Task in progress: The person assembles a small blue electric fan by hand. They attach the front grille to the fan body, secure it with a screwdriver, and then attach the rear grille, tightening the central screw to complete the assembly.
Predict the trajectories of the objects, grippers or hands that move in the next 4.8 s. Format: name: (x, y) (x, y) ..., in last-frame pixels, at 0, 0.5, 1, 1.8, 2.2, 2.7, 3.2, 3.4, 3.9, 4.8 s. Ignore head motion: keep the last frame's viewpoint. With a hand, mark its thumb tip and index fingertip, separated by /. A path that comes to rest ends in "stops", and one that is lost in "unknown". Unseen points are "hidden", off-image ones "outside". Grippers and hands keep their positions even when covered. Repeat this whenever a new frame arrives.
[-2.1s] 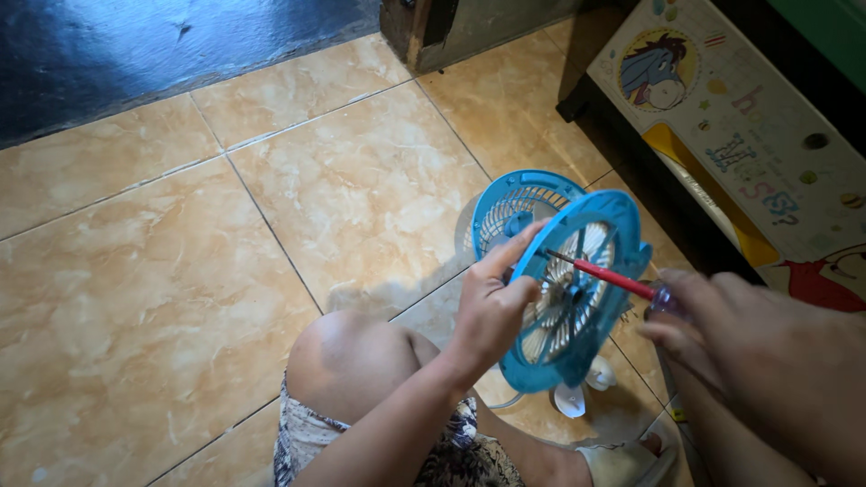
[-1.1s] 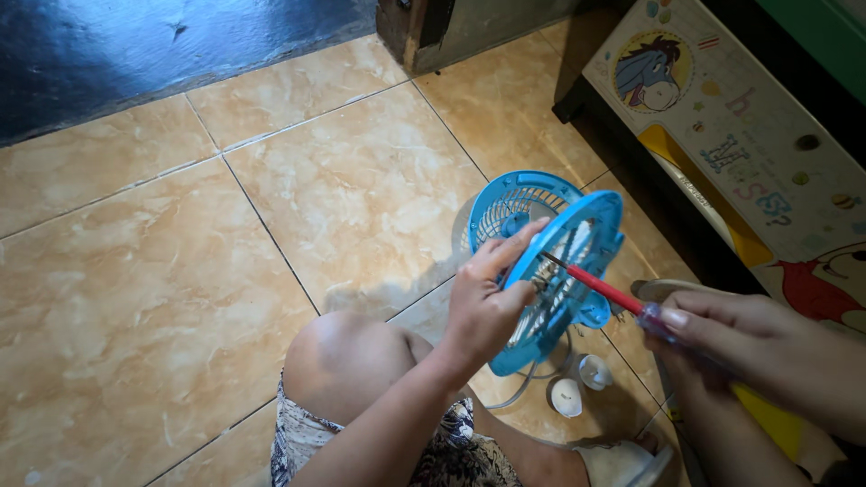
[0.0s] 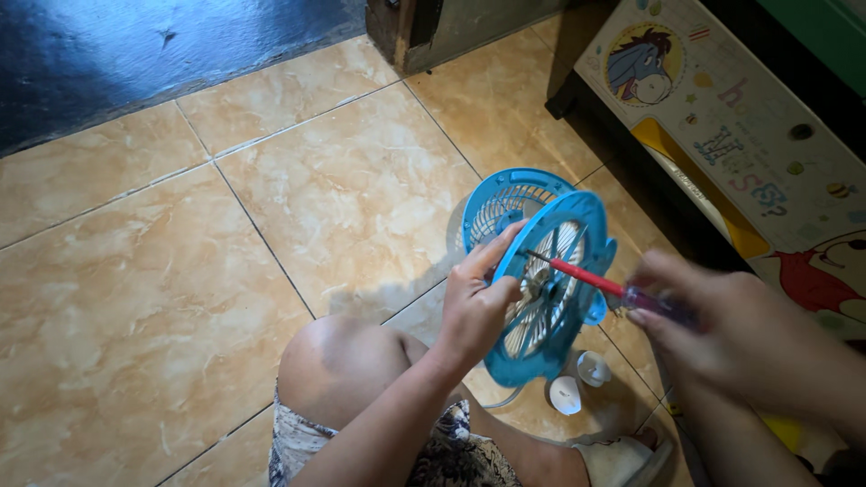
blue front fan grille: (547, 288) (548, 287) (546, 287) (543, 289) (540, 286) (543, 278) (538, 274) (545, 276) (535, 265) (534, 267)
red screwdriver with clear handle: (622, 292) (622, 318) (611, 283) (615, 276) (626, 319) (624, 260) (658, 243) (588, 226) (566, 217) (562, 216)
right hand: (644, 324)/(627, 296) (645, 317)/(631, 336) (647, 323)/(656, 307) (662, 313)/(660, 287) (653, 334)/(637, 342) (640, 301)/(656, 250) (627, 281)/(637, 290) (561, 259)/(558, 272) (533, 251)/(534, 251) (537, 254)/(537, 250)

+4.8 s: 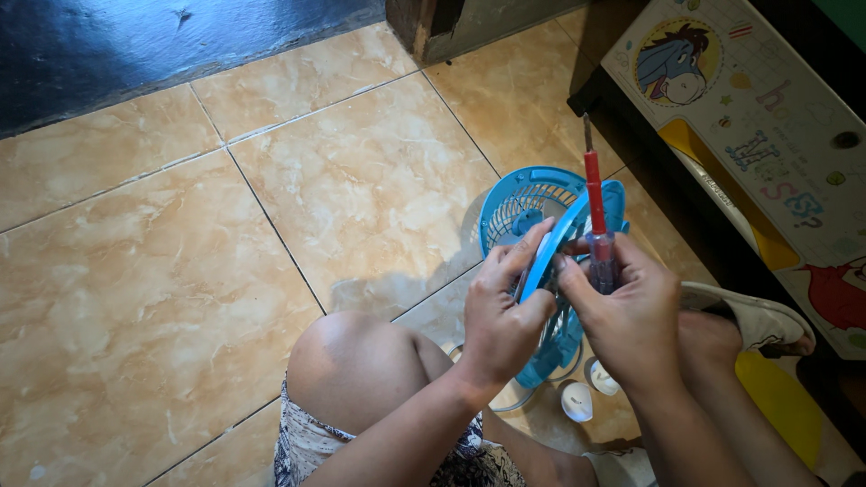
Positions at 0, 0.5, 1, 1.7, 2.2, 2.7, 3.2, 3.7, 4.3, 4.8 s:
blue front fan grille: (566, 275) (566, 277) (566, 284) (519, 280) (530, 295) (519, 302) (555, 332) (632, 349) (685, 332) (655, 326)
red screwdriver with clear handle: (598, 221) (590, 228) (591, 234) (659, 325) (633, 326) (627, 355) (717, 409) stops
white cartoon eyes piece with red nose: hidden hidden hidden hidden hidden hidden hidden hidden (691, 273) (692, 255)
left hand: (539, 296)/(545, 221) (540, 296)/(549, 225) (541, 297)/(547, 230) (435, 239)/(455, 220) (455, 248)/(478, 232) (450, 257)/(470, 246) (479, 291)/(508, 274) (537, 318)/(557, 280) (705, 326)/(676, 247) (605, 324)/(583, 270)
right hand: (567, 259)/(567, 256) (561, 266)/(568, 259) (571, 268)/(572, 263) (626, 341)/(630, 343) (621, 340)/(618, 344) (627, 369)/(636, 367) (579, 456)/(610, 429) (590, 435)/(592, 416) (706, 401)/(706, 363) (734, 370)/(716, 333)

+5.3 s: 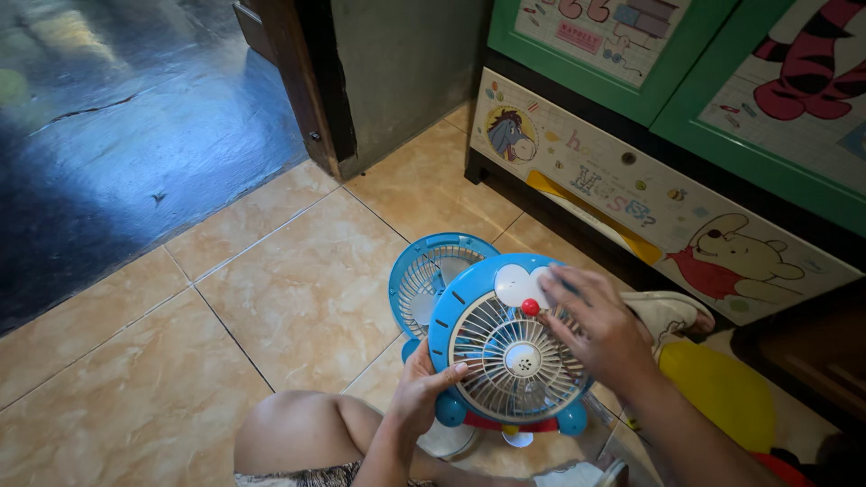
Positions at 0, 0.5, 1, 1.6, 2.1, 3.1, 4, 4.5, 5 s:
blue front fan grille: (514, 348) (505, 341) (506, 341) (543, 338) (573, 357) (566, 352) (525, 331) (493, 311) (455, 306)
white cartoon eyes piece with red nose: (528, 288) (513, 278) (531, 301) (580, 304) hidden hidden (552, 294) (595, 307) (576, 305)
left hand: (465, 366)/(463, 330) (459, 361)/(455, 325) (468, 371)/(464, 334) (519, 412)/(512, 377) (553, 445)/(572, 423) (543, 440)/(550, 427) (494, 415)/(485, 373) (462, 386)/(459, 360) (399, 347)/(407, 315)
right hand: (549, 319)/(547, 279) (539, 305)/(527, 274) (557, 327)/(549, 282) (582, 332)/(600, 280) (665, 379)/(686, 316) (645, 382)/(674, 301) (530, 336)/(587, 265) (657, 334)/(581, 278) (642, 316)/(567, 284)

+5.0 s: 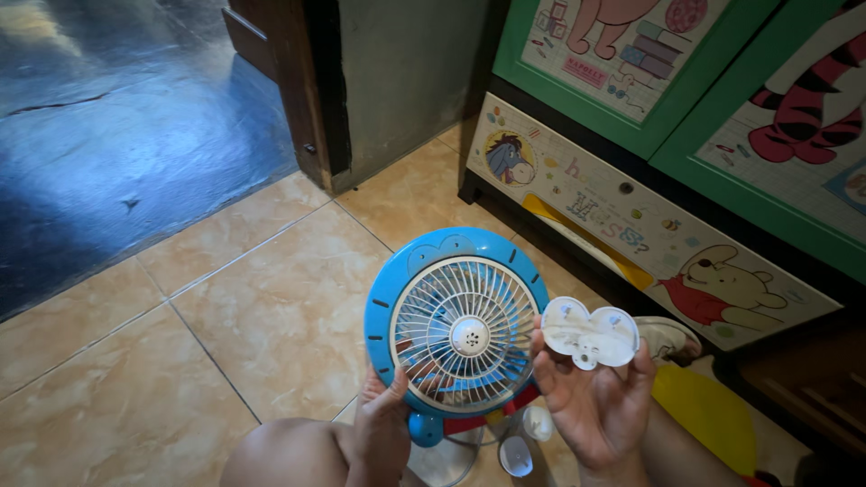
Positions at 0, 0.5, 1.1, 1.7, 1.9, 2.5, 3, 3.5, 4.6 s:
blue front fan grille: (457, 329) (459, 322) (463, 327) (310, 310) (338, 310) (338, 310) (286, 364) (321, 380) (317, 396)
white cartoon eyes piece with red nose: (590, 334) (586, 330) (494, 319) (492, 395) (470, 415) (462, 423) stops
left hand: (401, 371)/(408, 337) (399, 349)/(410, 324) (401, 349)/(409, 327) (270, 358)/(284, 331) (288, 355)/(303, 328) (292, 355)/(310, 331) (234, 404)/(251, 385) (289, 411)/(302, 409) (442, 486)/(434, 441)
right hand: (645, 344)/(571, 310) (635, 334)/(550, 300) (529, 319)/(527, 308) (523, 398)/(512, 385) (499, 421)/(493, 411) (511, 390)/(503, 391) (596, 378)/(556, 364) (603, 412)/(557, 388) (578, 459)/(533, 426)

